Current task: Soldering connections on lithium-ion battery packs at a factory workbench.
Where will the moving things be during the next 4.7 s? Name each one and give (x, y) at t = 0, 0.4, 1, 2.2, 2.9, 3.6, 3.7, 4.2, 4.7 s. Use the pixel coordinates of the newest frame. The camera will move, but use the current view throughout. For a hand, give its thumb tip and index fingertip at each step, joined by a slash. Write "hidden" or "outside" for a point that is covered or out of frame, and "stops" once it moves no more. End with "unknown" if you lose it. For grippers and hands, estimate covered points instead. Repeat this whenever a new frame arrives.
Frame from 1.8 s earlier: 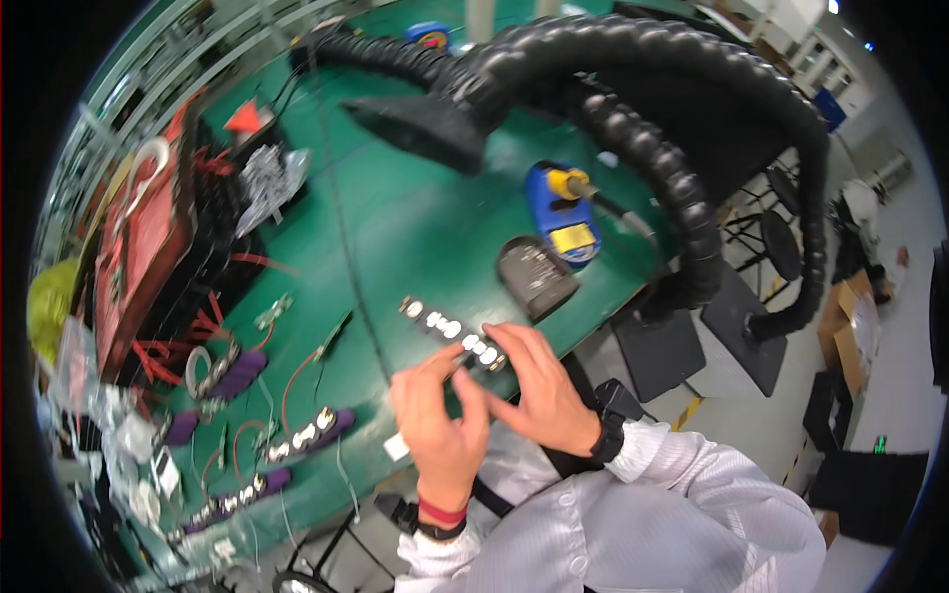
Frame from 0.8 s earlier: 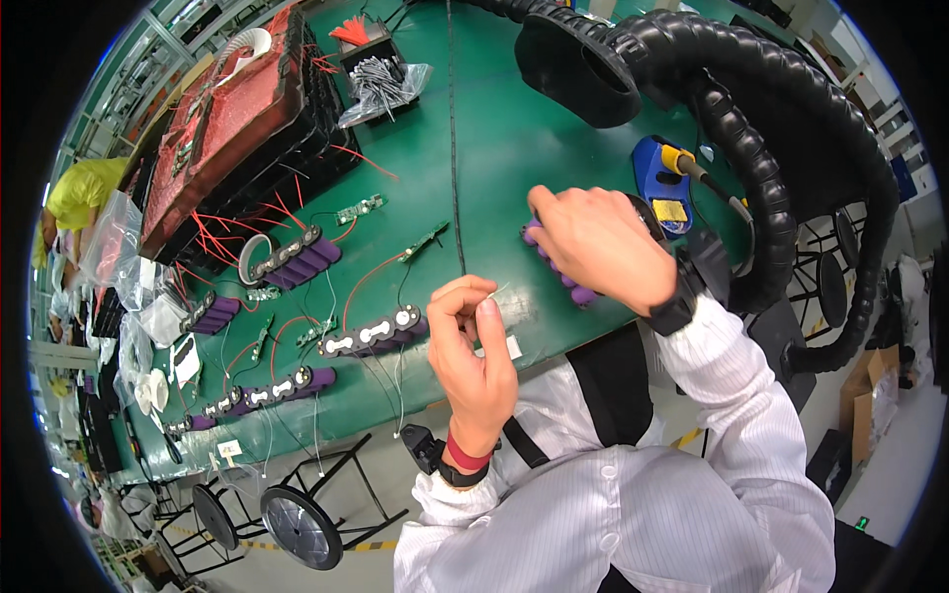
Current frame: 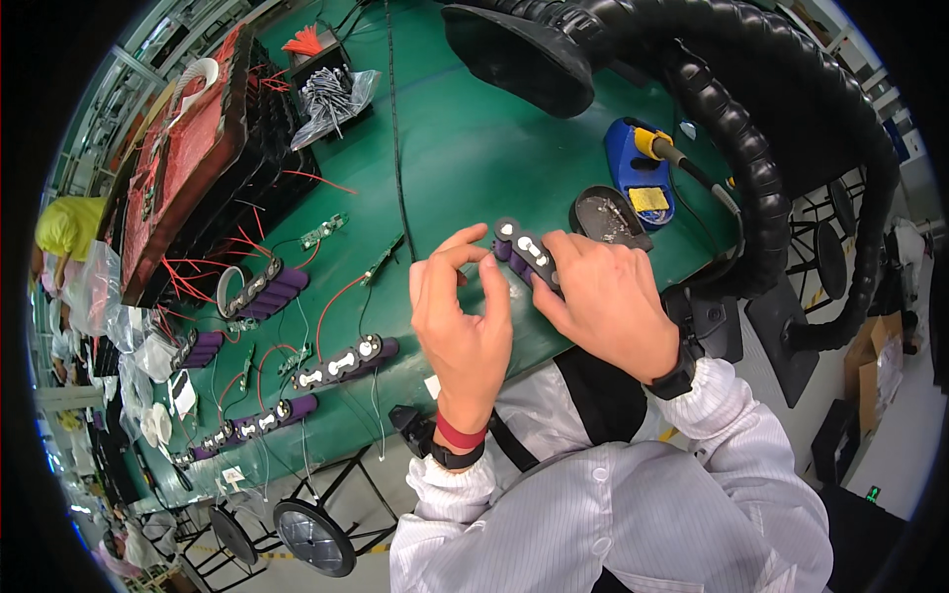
purple battery pack: (528, 256) (527, 259) (514, 256) (517, 238) stops
soldering iron: (694, 172) (694, 172) (694, 172) (699, 177) (738, 237) (660, 276) (628, 270) (589, 285) (579, 284)
long twisted solder wire: (396, 141) (405, 131) (405, 145) (397, 141) (395, 156) (383, 180) (384, 181) (383, 194) (380, 201)
left hand: (486, 259)/(481, 257) (488, 254)/(485, 245) (465, 280)/(463, 271) (453, 276)/(451, 275) (454, 288)/(452, 276) (453, 295)/(453, 277) (453, 296)/(454, 276) (460, 296)/(458, 275) (461, 296)/(460, 275)
right hand: (542, 282)/(561, 257) (537, 283)/(538, 243) (537, 252)/(510, 227) (675, 162)/(670, 152) (724, 228)/(741, 219) (640, 312)/(661, 265) (604, 307)/(627, 252) (557, 308)/(574, 266) (562, 303)/(575, 259)

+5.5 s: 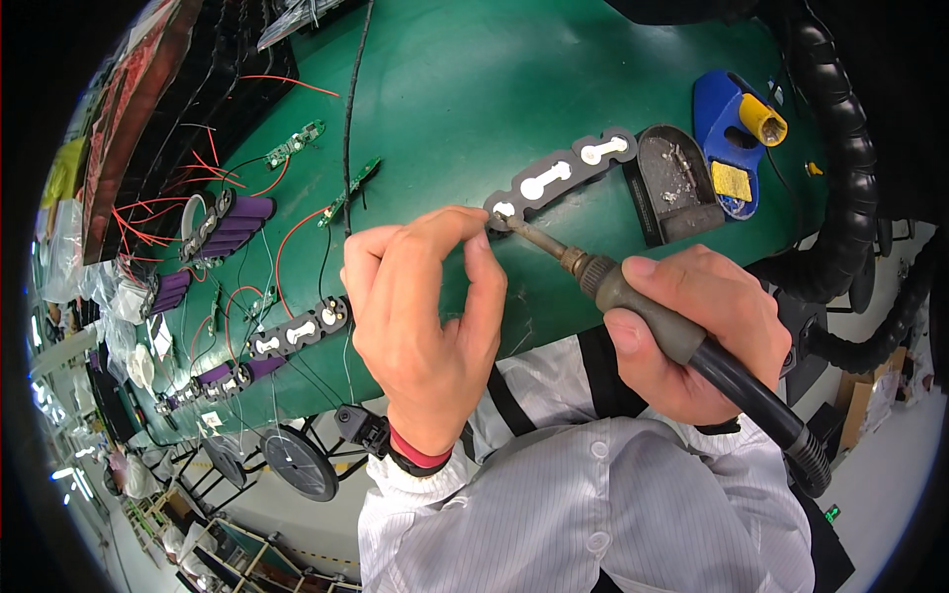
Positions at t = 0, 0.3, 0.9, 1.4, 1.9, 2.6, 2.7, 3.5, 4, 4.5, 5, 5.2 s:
purple battery pack: (560, 175) (560, 175) (560, 175) (560, 175) (560, 175) (560, 175) (560, 175) (560, 175) (550, 185) (559, 185) (562, 208) (565, 207)
soldering iron: (641, 308) (640, 308) (643, 308) (701, 263) (672, 290) (669, 278) (668, 276) (687, 225) (588, 150) (613, 156) (670, 214) (706, 249)
long twisted solder wire: (350, 111) (350, 111) (354, 109) (361, 103) (358, 94) hidden hidden (359, 92) (356, 78) (387, 78) (407, 56) (402, 59)
right hand: (600, 313)/(638, 252) (595, 314)/(638, 255) (592, 311)/(636, 259) (664, 302)/(713, 242) (615, 305)/(657, 250) unknown

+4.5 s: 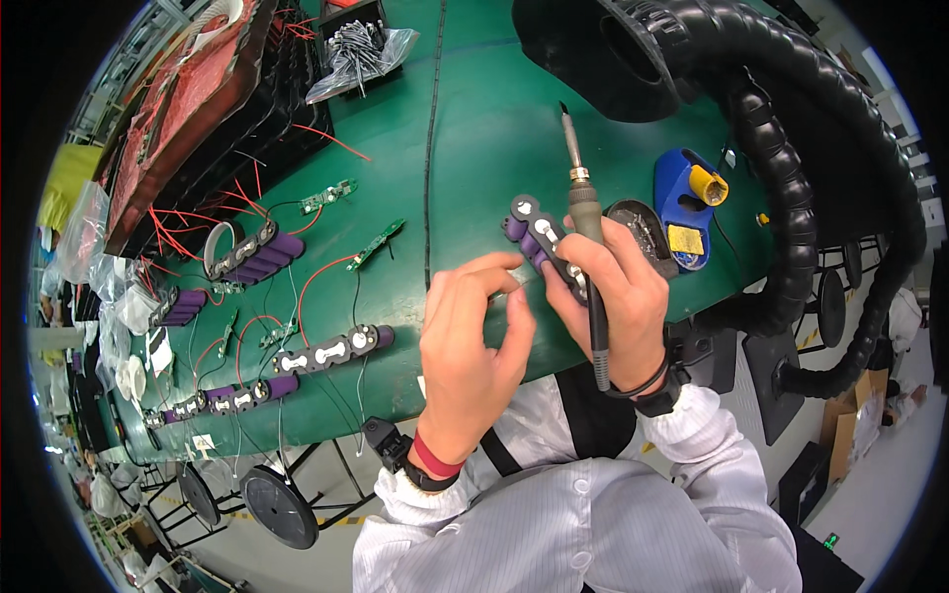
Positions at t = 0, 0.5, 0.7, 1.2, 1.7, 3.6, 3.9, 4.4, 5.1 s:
soldering iron: (587, 225) (630, 265) (656, 287) (683, 297) (658, 316) (645, 330) (646, 330) (652, 328) (659, 323)
long twisted solder wire: (429, 156) (444, 140) (441, 143) (461, 142) (440, 152) (431, 166) (434, 172) (422, 175) (419, 174)
left hand: (508, 291)/(508, 283) (522, 273)/(520, 263) (523, 270)/(522, 260) (519, 269)/(517, 262) (522, 276)/(523, 260) (527, 276)/(533, 259) (531, 274)/(535, 258) stops
right hand: (554, 272)/(564, 246) (589, 319)/(601, 299) (625, 333)/(634, 302) (659, 321)/(679, 271) (625, 319)/(648, 285) (615, 330)/(634, 296) (617, 329)/(634, 298) (621, 323)/(636, 296) (624, 321)/(642, 293)

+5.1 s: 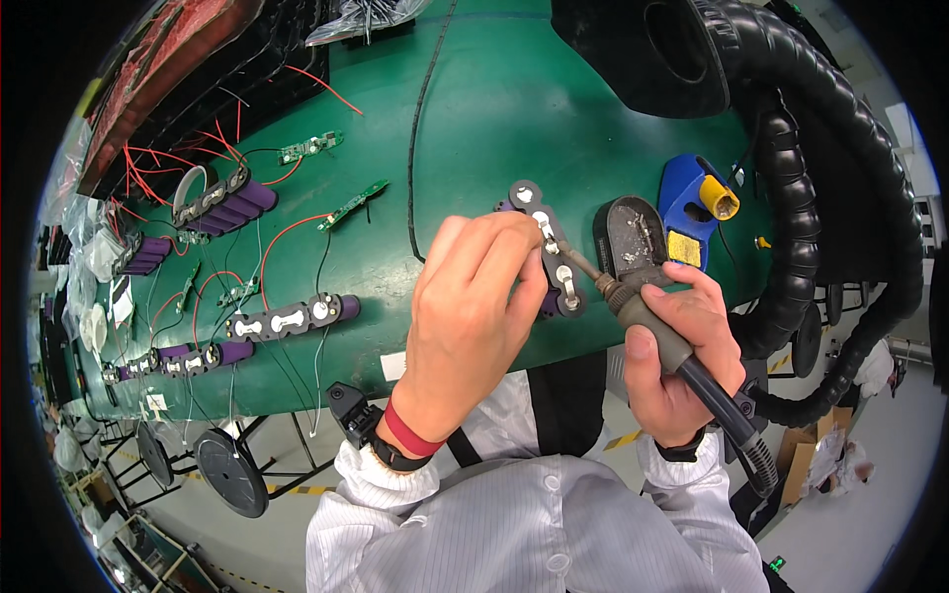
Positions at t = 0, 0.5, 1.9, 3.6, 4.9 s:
soldering iron: (657, 335) (669, 337) (667, 373) stops
long twisted solder wire: (414, 130) (416, 127) (423, 138) (416, 153) (432, 154)
left hand: (525, 256)/(536, 237) (519, 255)/(529, 240) (531, 297)/(547, 277) stops
right hand: (618, 327)/(644, 300) (638, 335)/(663, 304) (633, 360)/(662, 346) stops

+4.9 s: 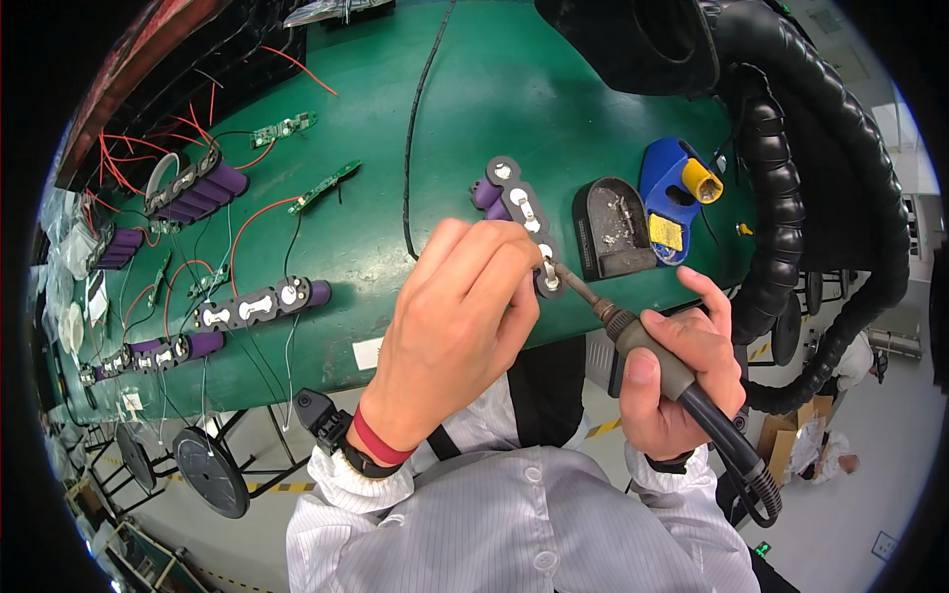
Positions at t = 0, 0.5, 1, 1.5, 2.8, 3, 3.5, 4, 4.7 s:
soldering iron: (655, 359) (657, 358) (660, 360) (662, 359) (660, 346) (666, 353) (711, 323) (757, 302) (729, 239)
long twisted solder wire: (409, 130) (404, 130) (404, 129) (402, 128) (405, 119) (403, 120) (409, 111) (452, 66) (454, 66)
left hand: (514, 276)/(534, 259) (518, 277)/(537, 257) (518, 273)/(536, 259) (515, 271)/(534, 257) (515, 277)/(535, 256) (514, 275)/(532, 259) (509, 272)/(525, 258) (501, 259)/(518, 246) (353, 186)/(356, 178)
right hand: (617, 346)/(650, 327) (618, 346)/(651, 328) (621, 348)/(653, 325) (626, 346)/(658, 322) (629, 339)/(653, 322) (632, 345)/(658, 323) (698, 327)/(717, 301) (738, 283)/(750, 266) (689, 187)/(698, 179)

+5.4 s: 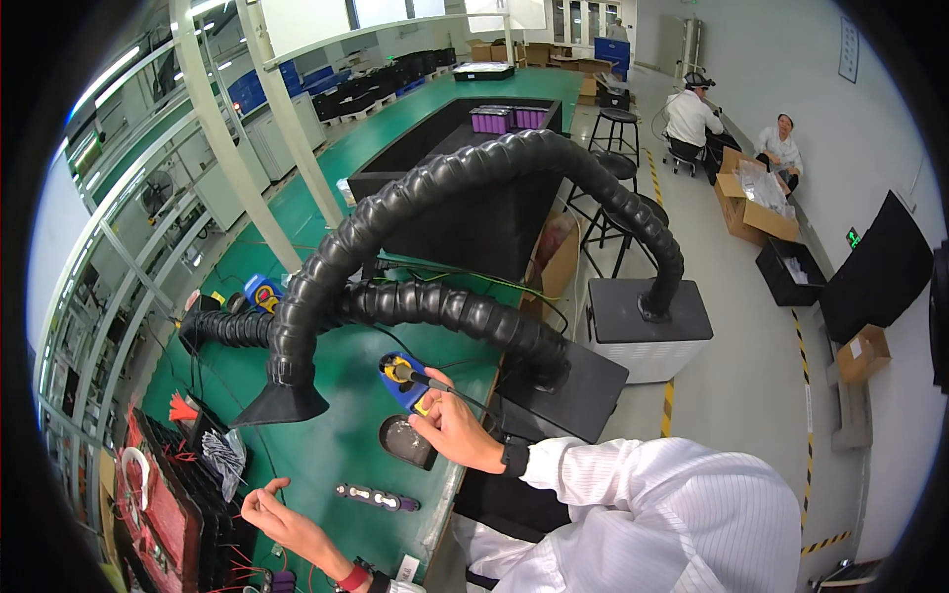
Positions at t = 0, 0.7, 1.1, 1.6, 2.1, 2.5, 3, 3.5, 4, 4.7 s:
soldering iron: (442, 387) (413, 384) stops
purple battery pack with wired circuit board: outside outside outside outside outside (320, 580) (327, 577) (340, 590) outside outside
left hand: (257, 492)/(262, 492) (278, 464)/(272, 464) (290, 466)/(273, 453) (356, 503)/(318, 489) (368, 564)/(343, 561) (338, 588)/(310, 583) (347, 589)/(313, 587) outside outside (402, 536)/(362, 533)
right hand: (412, 418)/(436, 429) (403, 527)/(382, 475) (394, 503)/(375, 475) (392, 498)/(372, 477) (406, 513)/(385, 465) (363, 558)/(346, 534) (348, 570)/(339, 549) (363, 580)/(347, 566) (367, 589)/(343, 571) (400, 510)/(383, 475)

